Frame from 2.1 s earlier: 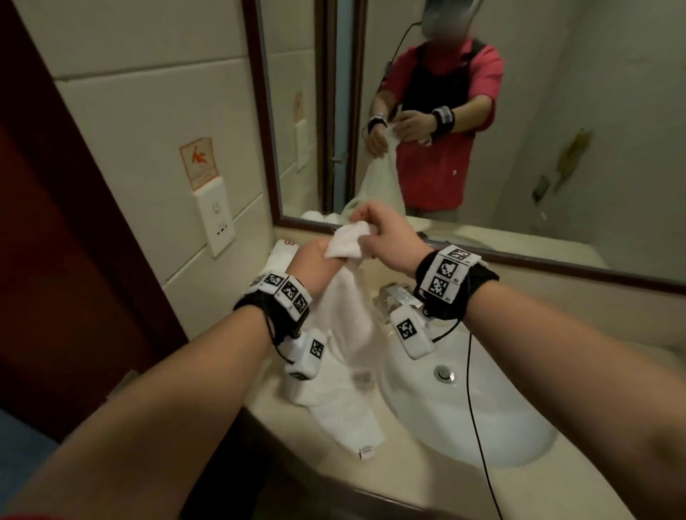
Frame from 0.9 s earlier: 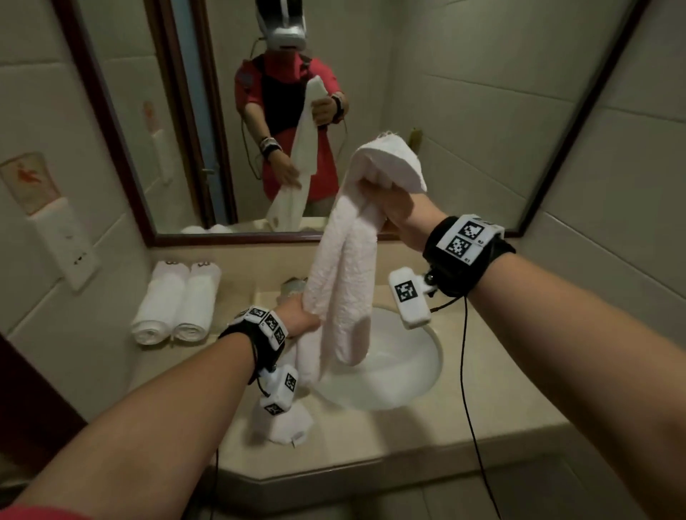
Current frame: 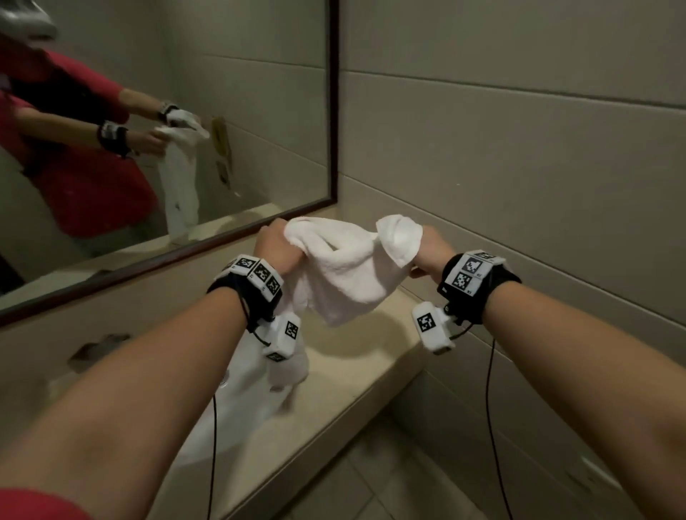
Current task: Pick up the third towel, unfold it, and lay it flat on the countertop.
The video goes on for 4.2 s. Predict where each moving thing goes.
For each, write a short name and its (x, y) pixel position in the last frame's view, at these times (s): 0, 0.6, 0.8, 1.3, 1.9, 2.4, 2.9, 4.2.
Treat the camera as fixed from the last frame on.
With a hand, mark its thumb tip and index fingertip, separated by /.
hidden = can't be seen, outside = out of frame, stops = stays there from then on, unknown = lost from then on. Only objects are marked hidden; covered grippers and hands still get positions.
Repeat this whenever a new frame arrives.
white towel with red flower logo: (338, 273) (430, 327) (429, 331) (392, 298) (387, 287) (375, 285) (362, 280) (362, 316)
left hand: (308, 237)/(304, 245) (388, 305)/(389, 299) (390, 296)/(393, 299) (403, 238)/(402, 237) (357, 272)/(358, 268) (314, 246)/(316, 248) (299, 198)/(302, 203) (301, 284)/(289, 282)
right hand: (396, 248)/(391, 245) (469, 295)/(474, 299) (458, 303)/(465, 308) (414, 261)/(410, 241) (405, 232)/(407, 235) (394, 232)/(395, 234) (372, 230)/(372, 234) (370, 285)/(365, 286)

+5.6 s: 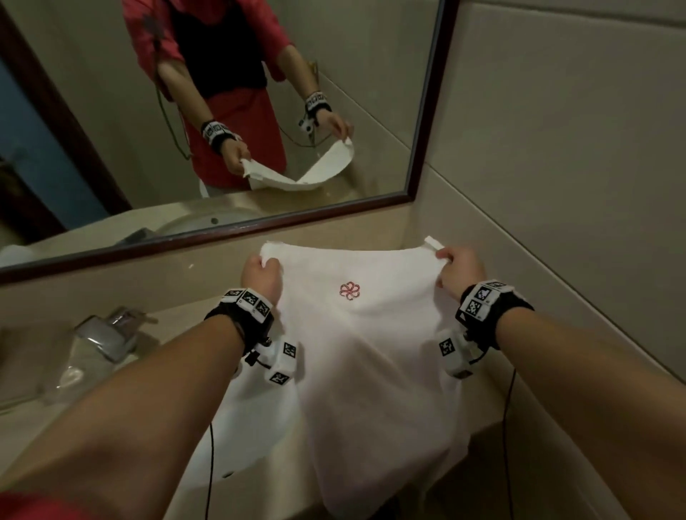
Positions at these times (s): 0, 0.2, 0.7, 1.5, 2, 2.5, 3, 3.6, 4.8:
white towel with red flower logo: (370, 375) (373, 371) (374, 342) (374, 350) (375, 352) (374, 351) (381, 361) (385, 364) (375, 345)
left hand: (272, 263)/(274, 267) (279, 267)/(278, 276) (283, 265)/(276, 271) (318, 290)/(312, 281) (326, 301)/(316, 282) (350, 310)/(343, 290) (375, 349)/(370, 319) (374, 339)/(370, 322) (403, 276)/(408, 265)
right hand: (450, 270)/(434, 258) (438, 267)/(426, 254) (407, 243)/(401, 234) (378, 297)/(374, 278) (379, 298)/(376, 278) (398, 309)/(395, 296) (432, 375)/(429, 374) (466, 379)/(471, 379) (424, 309)/(420, 299)

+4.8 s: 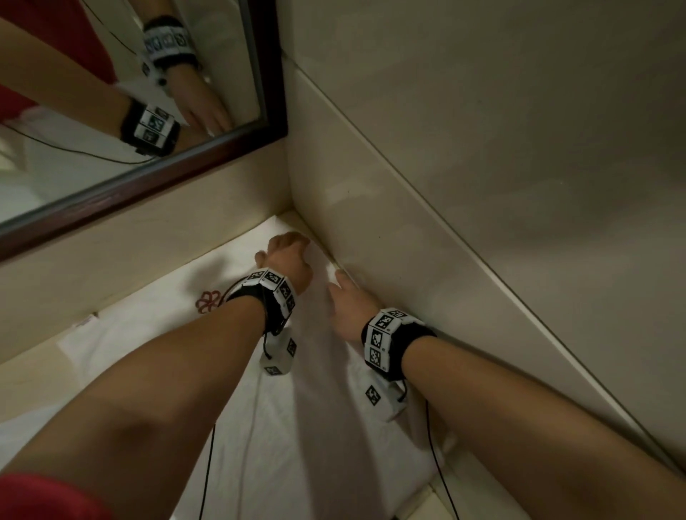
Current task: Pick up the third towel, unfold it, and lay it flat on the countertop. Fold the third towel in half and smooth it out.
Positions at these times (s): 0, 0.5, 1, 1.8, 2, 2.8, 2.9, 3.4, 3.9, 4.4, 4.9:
white towel with red flower logo: (273, 391) (283, 386) (291, 398) (285, 453) (294, 444) (313, 436) (315, 438) (300, 421) (281, 418) (288, 438) (287, 452)
left hand: (298, 265)/(305, 237) (303, 267)/(310, 235) (294, 312)/(294, 278) (380, 505)/(386, 460) (393, 496)/(400, 457) (429, 479)/(432, 450) (427, 480)/(433, 448) (357, 465)/(345, 423) (351, 474)/(342, 419) (311, 500)/(313, 461) outside/(254, 513)
right hand: (336, 313)/(330, 292) (333, 319)/(325, 295) (334, 349)/(329, 317) outside outside/(404, 519) (444, 509)/(453, 465) (451, 508)/(460, 459) (412, 485)/(408, 437) (410, 483)/(408, 432) (414, 504)/(408, 453) outside

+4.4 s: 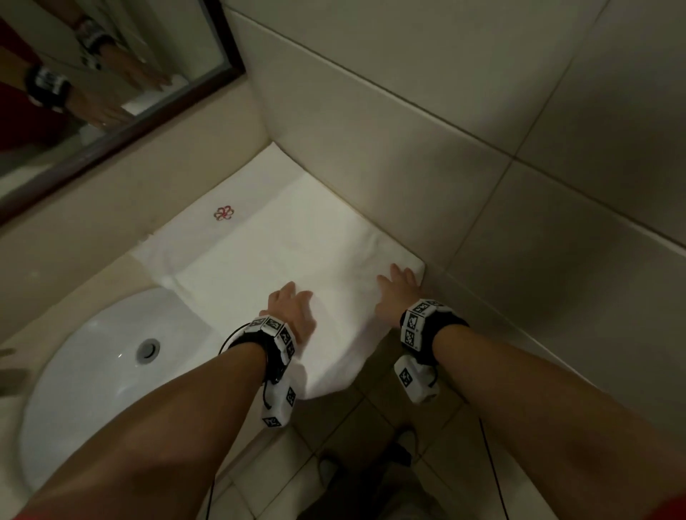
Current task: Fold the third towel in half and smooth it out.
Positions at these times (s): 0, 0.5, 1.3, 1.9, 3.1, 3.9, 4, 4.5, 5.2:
white towel with red flower logo: (284, 268) (283, 270) (283, 275) (274, 278) (267, 284) (273, 290) (271, 291) (262, 291) (260, 291)
left hand: (306, 304)/(309, 291) (269, 326)/(272, 325) (230, 317)/(225, 319) (218, 312)/(220, 314) (207, 316)/(214, 314) (197, 338)/(194, 334) (198, 333)/(194, 331) (207, 331)/(196, 333) (200, 322)/(182, 332)
right hand: (384, 303)/(379, 279) (362, 341)/(365, 341) (319, 380)/(325, 385) (328, 376)/(326, 387) (320, 389)/(326, 385) (309, 429)/(325, 417) (313, 424)/(325, 415) (316, 415)/(316, 410) (319, 396)/(318, 403)

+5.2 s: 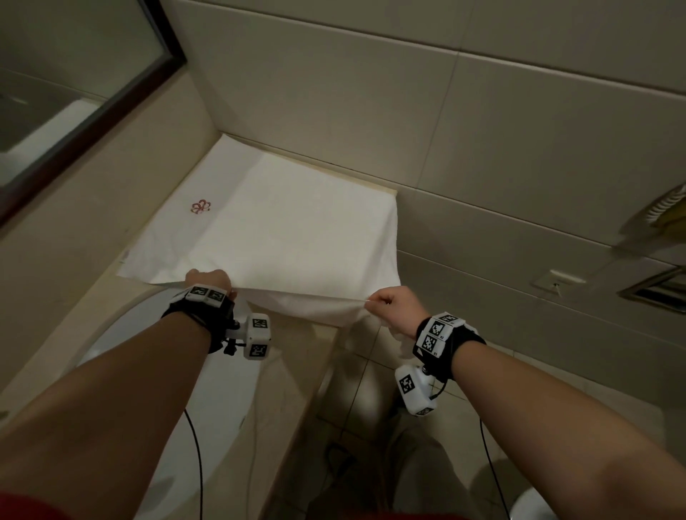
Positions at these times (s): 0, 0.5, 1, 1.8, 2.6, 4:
white towel with red flower logo: (284, 236) (308, 226) (326, 214) (318, 204) (326, 208) (339, 214)
left hand: (230, 290)/(220, 300) (254, 238)/(240, 239) (281, 177)/(253, 174) (362, 201)/(349, 179) (356, 202)/(351, 195) (352, 170)/(347, 172)
right hand: (367, 303)/(368, 310) (387, 263)/(385, 270) (407, 210)/(405, 217) (400, 222)/(387, 200) (409, 217)/(402, 203) (433, 227)/(428, 228)

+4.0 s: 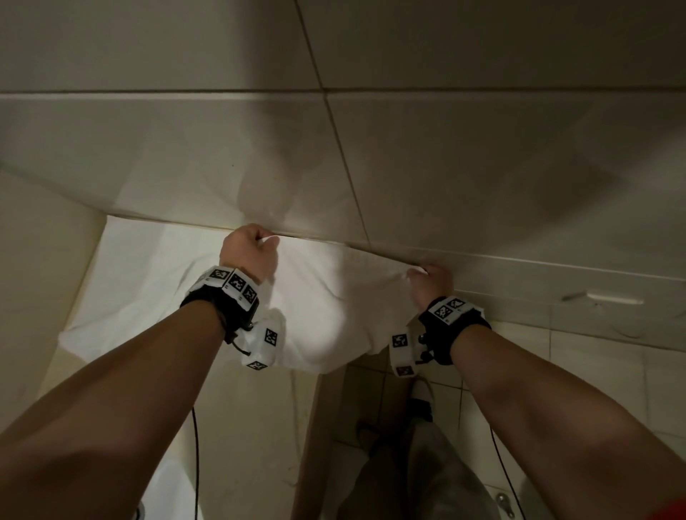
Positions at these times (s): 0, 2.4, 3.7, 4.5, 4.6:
white towel with red flower logo: (273, 300) (245, 291) (189, 311) stops
left hand: (272, 235)/(270, 237) (261, 295)/(251, 305) (177, 357)/(173, 344) (106, 358)/(119, 360) (101, 360)/(118, 354)
right hand: (409, 272)/(403, 273) (377, 343)/(374, 341) (275, 294)/(289, 265) (140, 311)/(132, 307) (138, 319)/(129, 315)

